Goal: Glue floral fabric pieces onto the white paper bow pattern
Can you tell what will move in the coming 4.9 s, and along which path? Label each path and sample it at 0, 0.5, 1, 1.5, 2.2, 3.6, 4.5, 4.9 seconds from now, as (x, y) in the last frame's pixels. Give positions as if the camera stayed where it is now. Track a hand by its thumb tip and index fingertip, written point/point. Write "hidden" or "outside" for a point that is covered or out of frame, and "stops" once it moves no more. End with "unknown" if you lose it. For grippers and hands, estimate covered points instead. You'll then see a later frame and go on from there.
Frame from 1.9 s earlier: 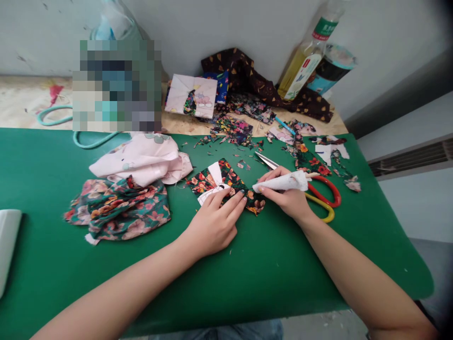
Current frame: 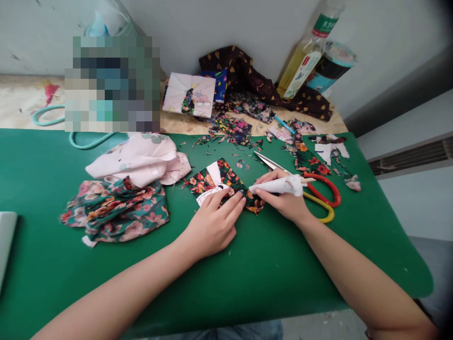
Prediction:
white cone-shaped glue applicator: (279, 185) (278, 187) (278, 187) (277, 189) (281, 187) (284, 186) (288, 186) (283, 182)
white paper pattern card with floral fabric: (224, 189) (224, 189) (224, 188) (224, 189) hidden (224, 188) (232, 194) (240, 197)
right hand: (253, 189)/(265, 188) (252, 189)/(264, 189) (252, 190)/(263, 189) (253, 192)/(262, 190) (255, 189)/(267, 189) (256, 189)/(269, 188) (258, 187)/(271, 184) (256, 189)/(269, 178)

